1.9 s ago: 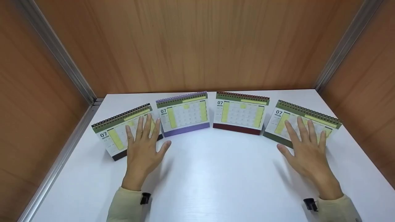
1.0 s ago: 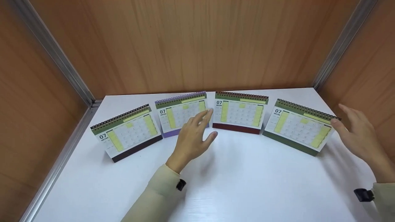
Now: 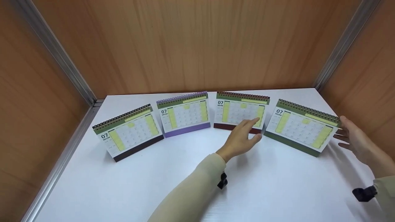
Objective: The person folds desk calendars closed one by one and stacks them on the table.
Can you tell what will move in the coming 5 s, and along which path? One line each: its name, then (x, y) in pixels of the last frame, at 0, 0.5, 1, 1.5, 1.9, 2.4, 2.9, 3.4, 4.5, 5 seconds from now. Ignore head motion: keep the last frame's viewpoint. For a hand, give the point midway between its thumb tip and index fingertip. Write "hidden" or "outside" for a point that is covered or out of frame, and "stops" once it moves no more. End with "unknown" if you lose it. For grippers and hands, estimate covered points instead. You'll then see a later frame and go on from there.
left hand: (259, 126) (266, 127) (272, 127) stops
right hand: (332, 122) (332, 122) (330, 123) (329, 123) (331, 122) (332, 112) (336, 104) (342, 100) (349, 106) (349, 111)

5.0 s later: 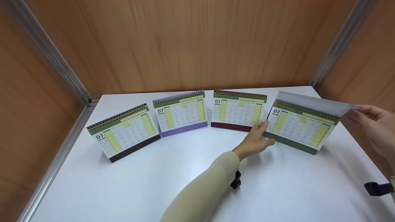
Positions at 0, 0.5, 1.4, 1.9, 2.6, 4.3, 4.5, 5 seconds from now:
right hand: (345, 111) (345, 116) (343, 126) (338, 129) (336, 131) unknown

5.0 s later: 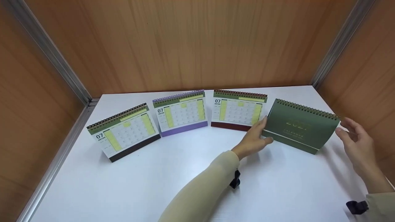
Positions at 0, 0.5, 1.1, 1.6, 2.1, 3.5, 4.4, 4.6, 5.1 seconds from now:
green desk calendar: (300, 127) (300, 127) (300, 127) (301, 128) (299, 129) (253, 139) (227, 147) (224, 148) (222, 149)
right hand: (338, 123) (335, 120) (331, 122) (333, 122) (333, 118) (280, 119) (248, 124) (245, 127) (242, 127)

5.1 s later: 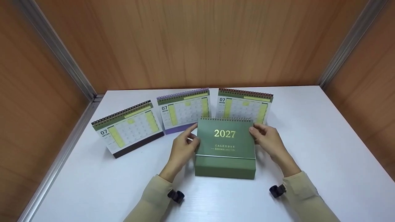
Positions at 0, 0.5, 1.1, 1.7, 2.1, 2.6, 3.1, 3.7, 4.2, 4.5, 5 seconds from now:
green desk calendar: (225, 148) (223, 148) (222, 150) (221, 151) stops
left hand: (195, 131) (193, 131) (191, 134) (192, 136) (192, 138) (192, 139) (192, 140) (192, 141) (192, 136) (195, 133) (200, 129)
right hand: (247, 126) (245, 126) (241, 131) (239, 134) (239, 136) (238, 137) (239, 138) (239, 139) (242, 134) (239, 131) (228, 130)

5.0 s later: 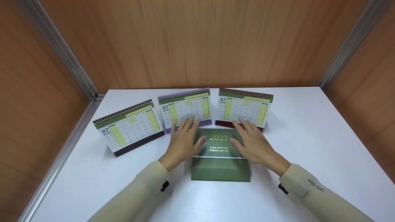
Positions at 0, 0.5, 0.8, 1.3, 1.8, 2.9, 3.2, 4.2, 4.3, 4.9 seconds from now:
left hand: (200, 128) (204, 132) (206, 135) unknown
right hand: (228, 130) (222, 134) (220, 137) unknown

